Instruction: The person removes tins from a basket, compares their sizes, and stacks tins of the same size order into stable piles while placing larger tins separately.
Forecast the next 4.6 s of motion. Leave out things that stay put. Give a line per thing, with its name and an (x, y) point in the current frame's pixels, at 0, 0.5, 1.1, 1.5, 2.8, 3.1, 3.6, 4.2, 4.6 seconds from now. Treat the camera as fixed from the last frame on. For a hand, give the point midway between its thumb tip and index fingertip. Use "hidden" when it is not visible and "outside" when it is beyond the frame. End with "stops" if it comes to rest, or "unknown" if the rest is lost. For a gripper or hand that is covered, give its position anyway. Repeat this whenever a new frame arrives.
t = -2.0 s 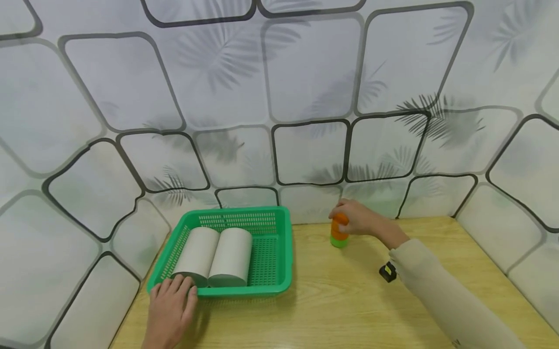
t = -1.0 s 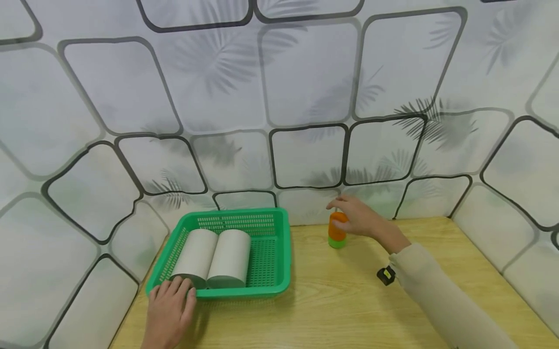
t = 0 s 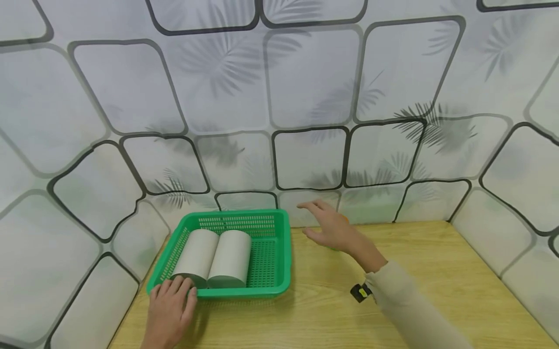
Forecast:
large white tin: (230, 259) (230, 259) (230, 259) (230, 259) (229, 258) (229, 258) (230, 258) (233, 255) (236, 248)
right hand: (299, 218) (274, 225) (250, 238) (238, 242) (222, 246) (223, 243) (223, 244) (225, 240) (228, 233)

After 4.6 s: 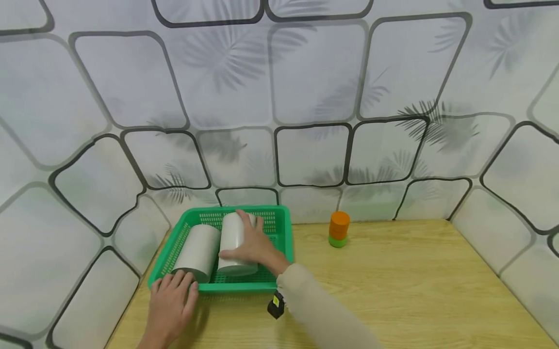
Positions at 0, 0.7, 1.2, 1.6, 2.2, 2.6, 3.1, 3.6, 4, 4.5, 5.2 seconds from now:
large white tin: (238, 244) (248, 228) (271, 223) (295, 218) (336, 208) (364, 209) (376, 211) (377, 213) (372, 219) (369, 221) (368, 221)
right hand: (229, 229) (238, 218) (261, 212) (285, 209) (330, 203) (359, 204) (371, 206) (370, 209) (367, 215) (365, 219) (369, 223)

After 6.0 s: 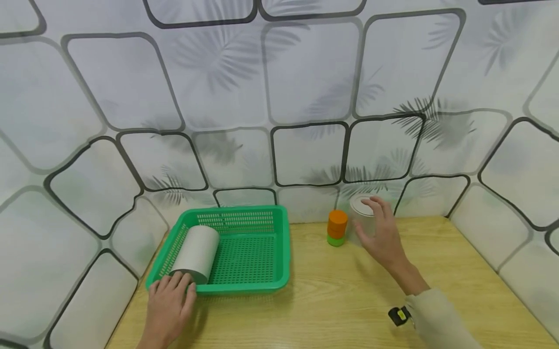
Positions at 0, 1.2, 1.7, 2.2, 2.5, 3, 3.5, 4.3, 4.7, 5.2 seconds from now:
right hand: (359, 212) (304, 223) (278, 225) (245, 228) (226, 229) (212, 226) (202, 231) (194, 237) stops

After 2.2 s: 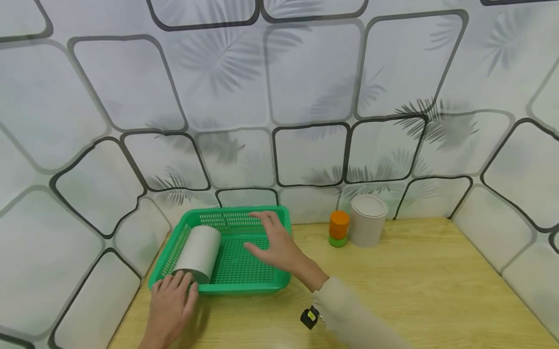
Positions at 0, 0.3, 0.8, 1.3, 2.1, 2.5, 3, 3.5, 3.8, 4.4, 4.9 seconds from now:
large white tin: (199, 254) (199, 254) (199, 254) (199, 254) (197, 254) (198, 254) (197, 254) (200, 250) (205, 246) (220, 228) (247, 220)
right hand: (246, 228) (227, 229) (214, 226) (204, 230) (196, 237) (195, 236) (196, 237) (199, 233) (201, 228) (218, 211) (247, 205)

